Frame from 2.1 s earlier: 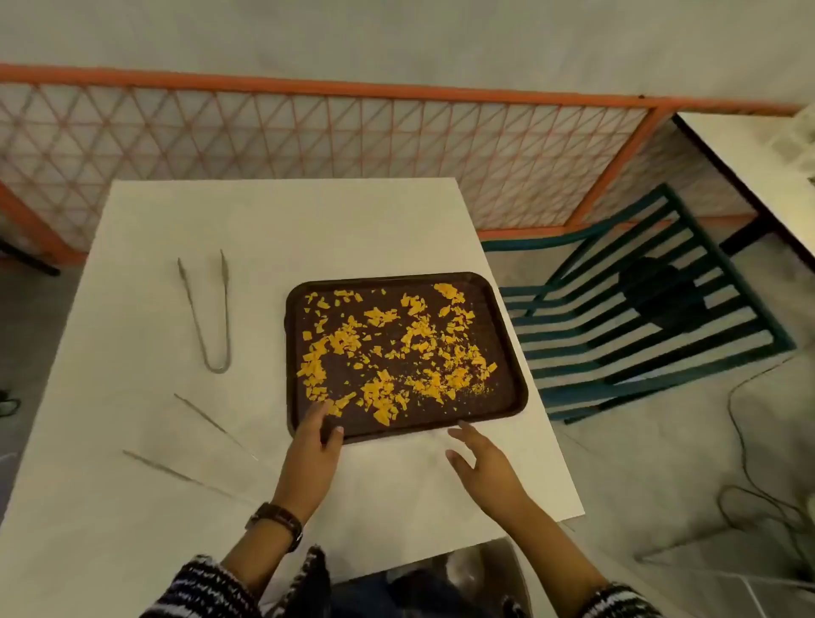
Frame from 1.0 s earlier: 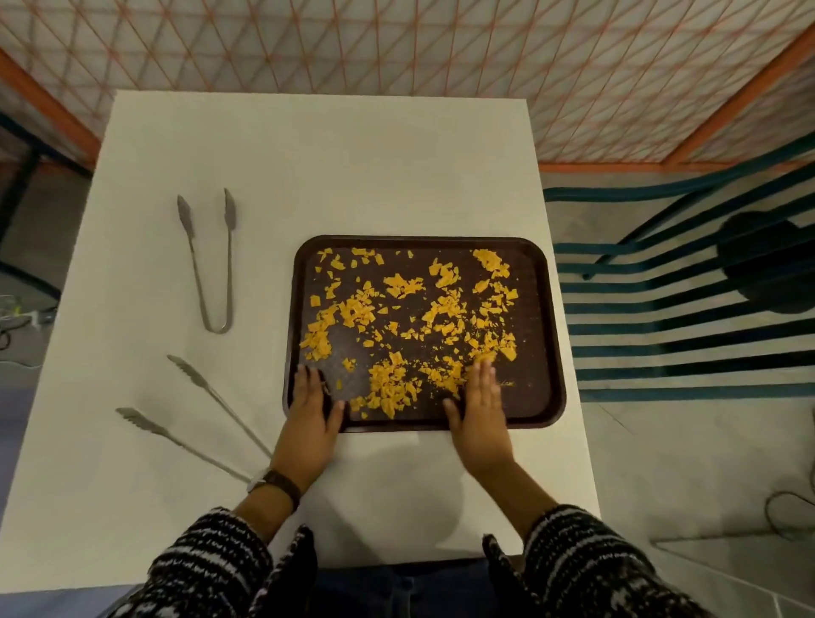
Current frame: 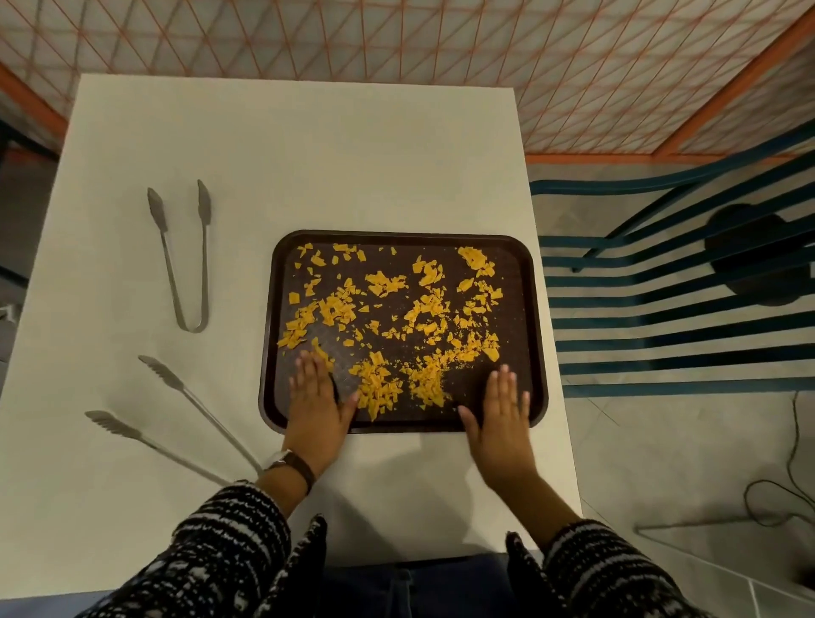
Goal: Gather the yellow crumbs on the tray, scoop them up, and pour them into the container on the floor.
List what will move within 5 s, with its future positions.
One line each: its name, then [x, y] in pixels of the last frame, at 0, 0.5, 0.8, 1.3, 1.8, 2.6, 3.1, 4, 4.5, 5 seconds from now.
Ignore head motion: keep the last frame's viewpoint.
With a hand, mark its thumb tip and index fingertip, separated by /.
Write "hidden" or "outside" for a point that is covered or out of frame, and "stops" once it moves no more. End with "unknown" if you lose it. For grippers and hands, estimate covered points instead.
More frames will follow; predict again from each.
left hand: [354, 387]/[313, 351] [339, 366]/[303, 327] [349, 355]/[314, 320] [329, 343]/[296, 308] [398, 378]/[378, 334] [402, 375]/[386, 334] [339, 303]/[307, 275] [369, 301]/[342, 269] [357, 308]/[331, 272] [389, 312]/[376, 274]
right hand: [462, 405]/[496, 369] [406, 401]/[433, 357] [471, 366]/[503, 331] [412, 370]/[435, 330] [445, 352]/[481, 328] [421, 346]/[452, 320] [479, 322]/[504, 296] [481, 318]/[506, 290] [399, 337]/[410, 300] [486, 279]/[507, 258]

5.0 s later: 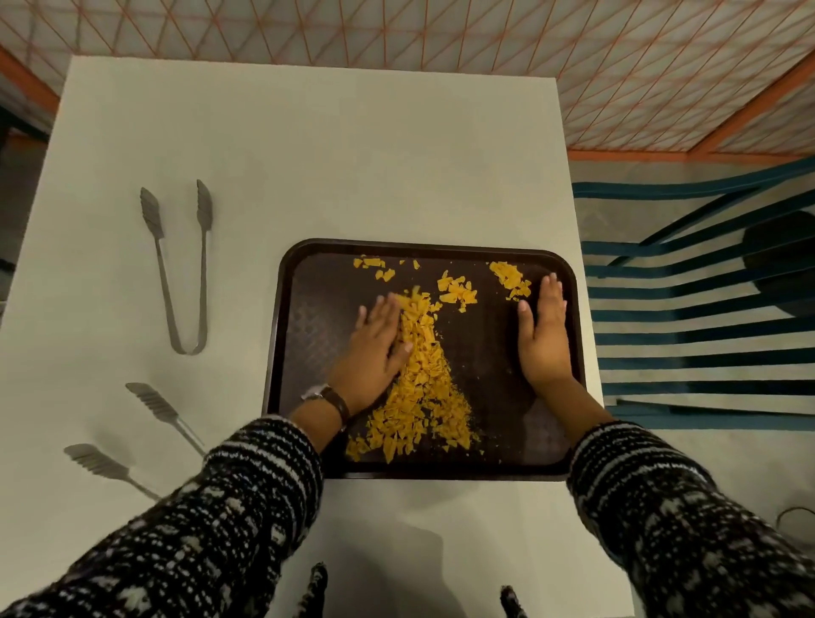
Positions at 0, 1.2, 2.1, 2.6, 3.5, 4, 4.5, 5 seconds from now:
yellow crumbs: [418, 372] [410, 371] [410, 375] [413, 374] [404, 382] [414, 379] [410, 380] [417, 373]
left hand: [411, 338]/[396, 293] [390, 300]/[373, 261] [395, 289]/[378, 253] [376, 314]/[370, 276] [370, 346]/[349, 306] [350, 455]/[341, 347] [355, 453]/[346, 347] [414, 434]/[397, 331]
right hand: [522, 302]/[546, 277] [413, 325]/[426, 283] [414, 313]/[418, 277] [407, 313]/[408, 274] [417, 326]/[424, 295] [503, 450]/[487, 361] [435, 413]/[452, 322] [444, 453]/[453, 365]

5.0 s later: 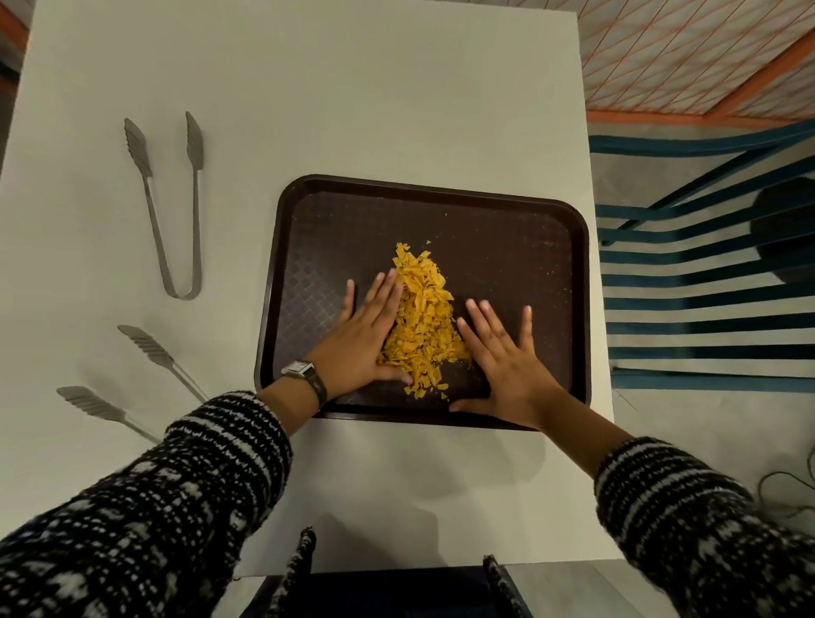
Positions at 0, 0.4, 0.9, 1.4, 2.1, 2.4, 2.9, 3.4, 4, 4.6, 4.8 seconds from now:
yellow crumbs: [422, 322] [410, 317] [413, 309] [417, 310] [426, 282] [429, 287] [437, 296] [481, 390] [518, 595] [486, 526] [415, 314]
left hand: [417, 383]/[402, 278] [388, 401]/[364, 302] [421, 358]/[406, 268] [397, 332]/[369, 271] [438, 285]/[435, 264] [419, 268]/[428, 253] [422, 279]/[441, 264] [501, 498]/[527, 488] outside/[546, 611] [484, 523]/[493, 527] [498, 541]/[503, 539]
right hand: [447, 402]/[459, 315] [411, 356]/[435, 278] [396, 383]/[416, 297] [444, 333]/[477, 298] [423, 292]/[442, 273] [441, 280]/[440, 262] [465, 299]/[448, 274] [551, 525]/[532, 482] outside [524, 541]/[498, 521] [530, 556]/[505, 537]

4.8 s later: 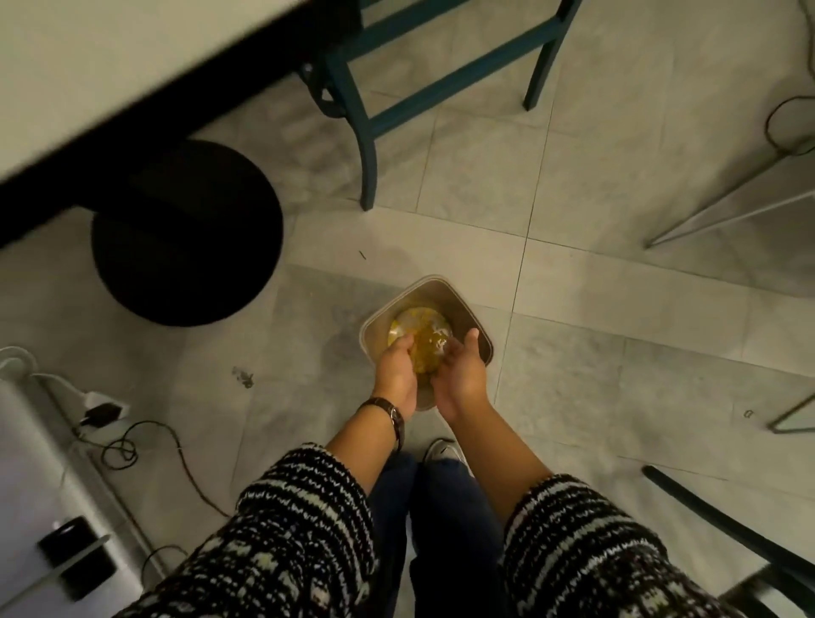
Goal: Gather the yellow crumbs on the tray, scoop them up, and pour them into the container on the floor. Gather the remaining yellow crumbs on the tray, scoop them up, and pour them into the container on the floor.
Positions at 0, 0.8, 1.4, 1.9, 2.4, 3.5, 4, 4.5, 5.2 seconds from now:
yellow crumbs: [422, 342] [422, 342] [422, 342] [422, 342] [93, 78] [48, 119] outside outside outside

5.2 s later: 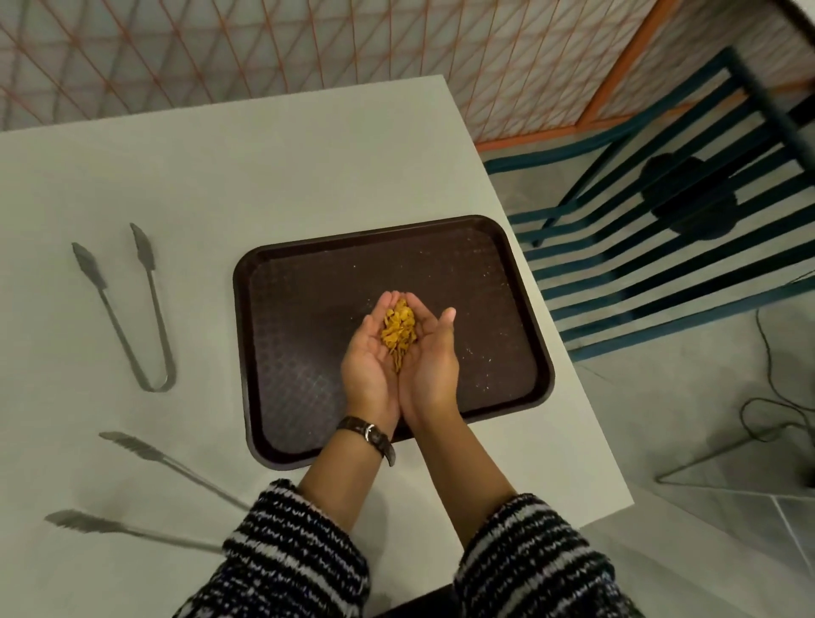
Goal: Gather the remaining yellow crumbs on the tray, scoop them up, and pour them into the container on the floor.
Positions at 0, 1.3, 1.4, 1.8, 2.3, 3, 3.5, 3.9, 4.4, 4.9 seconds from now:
yellow crumbs: [399, 330] outside outside [555, 557] [563, 563] stops
left hand: [370, 319]/[394, 298] [582, 597]/[589, 579] [562, 570]/[571, 559] [512, 525]/[516, 525] [554, 531]/[545, 528] [545, 539]/[543, 536] [553, 553]/[553, 542] [550, 539]/[548, 524] outside/[598, 613] outside
right hand: [447, 311]/[402, 301] [629, 599]/[594, 591] [606, 574]/[575, 569] [567, 533]/[540, 529] [553, 526]/[528, 521] [566, 539]/[540, 528] [567, 542]/[539, 528] [552, 544]/[523, 542] outside/[662, 611] outside

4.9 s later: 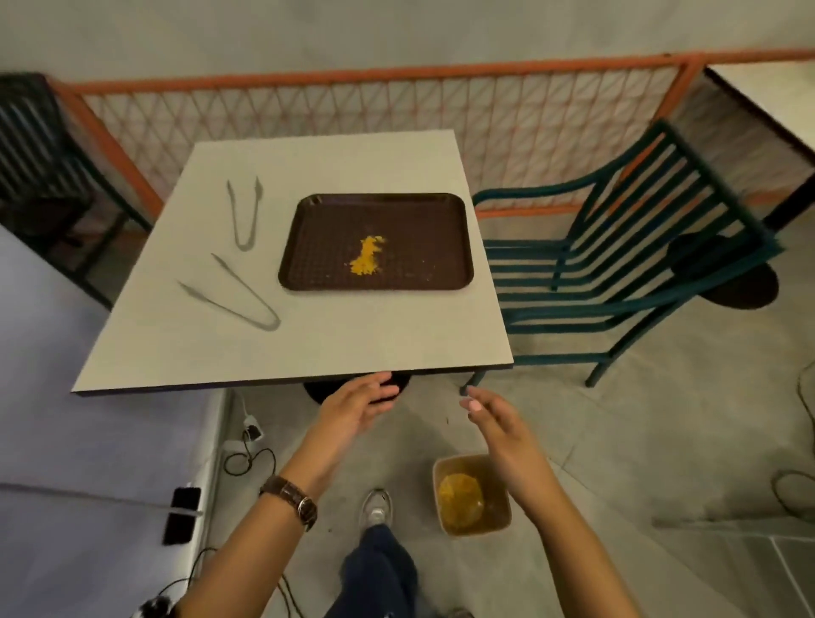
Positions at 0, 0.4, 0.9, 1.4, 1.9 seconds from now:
left hand: [378, 382]/[394, 373] [306, 267]/[325, 265] [277, 244]/[290, 241] [284, 243]/[294, 244] [331, 254]/[336, 252]
right hand: [468, 399]/[464, 382] [338, 304]/[349, 289] [314, 283]/[324, 271] [324, 272]/[334, 264] [356, 235]/[358, 232]

